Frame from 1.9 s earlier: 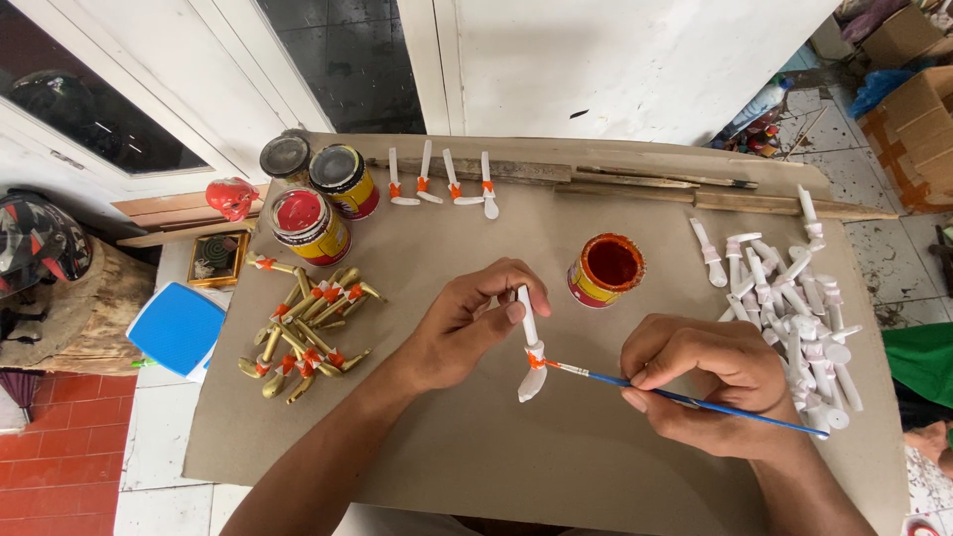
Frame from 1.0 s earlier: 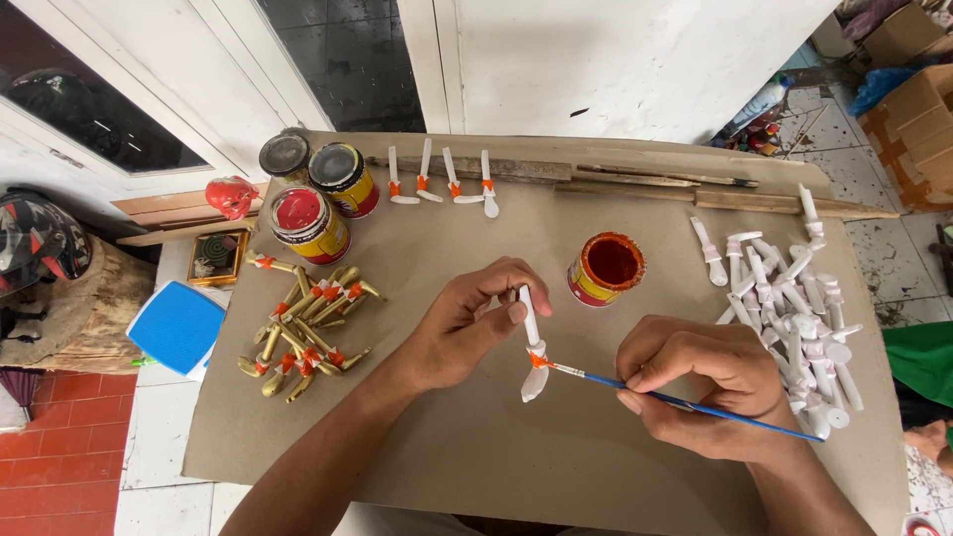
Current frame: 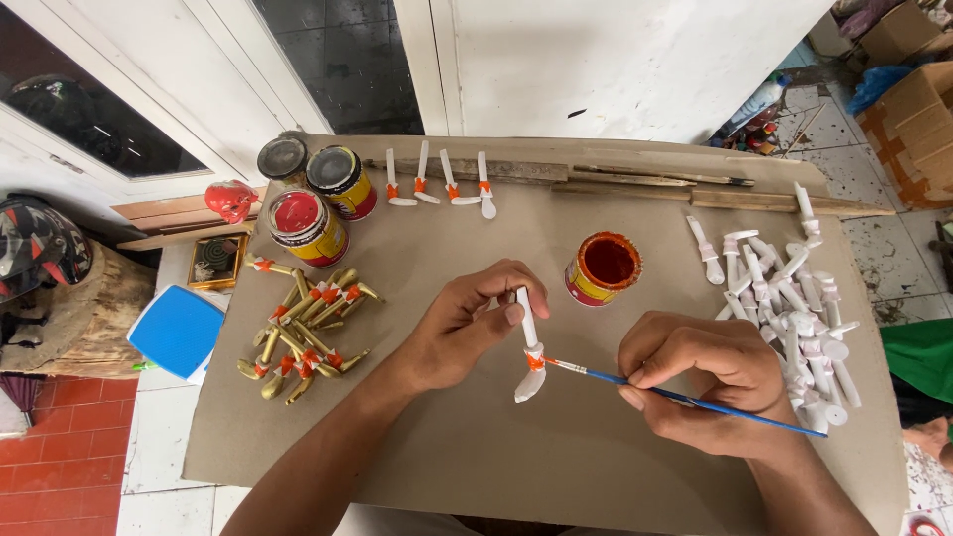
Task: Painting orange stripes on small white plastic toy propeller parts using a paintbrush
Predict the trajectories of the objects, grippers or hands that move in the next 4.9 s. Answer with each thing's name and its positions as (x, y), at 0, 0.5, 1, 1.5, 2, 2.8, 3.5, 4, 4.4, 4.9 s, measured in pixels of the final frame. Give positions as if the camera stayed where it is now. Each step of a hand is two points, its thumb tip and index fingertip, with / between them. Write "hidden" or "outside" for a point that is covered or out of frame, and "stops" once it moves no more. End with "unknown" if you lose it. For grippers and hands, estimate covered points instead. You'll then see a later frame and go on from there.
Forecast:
right hand: (618, 393)/(642, 387) (619, 392)/(643, 386) (617, 393)/(645, 391) (619, 391)/(646, 386) (617, 393)/(646, 387) (617, 402)/(626, 402) stops

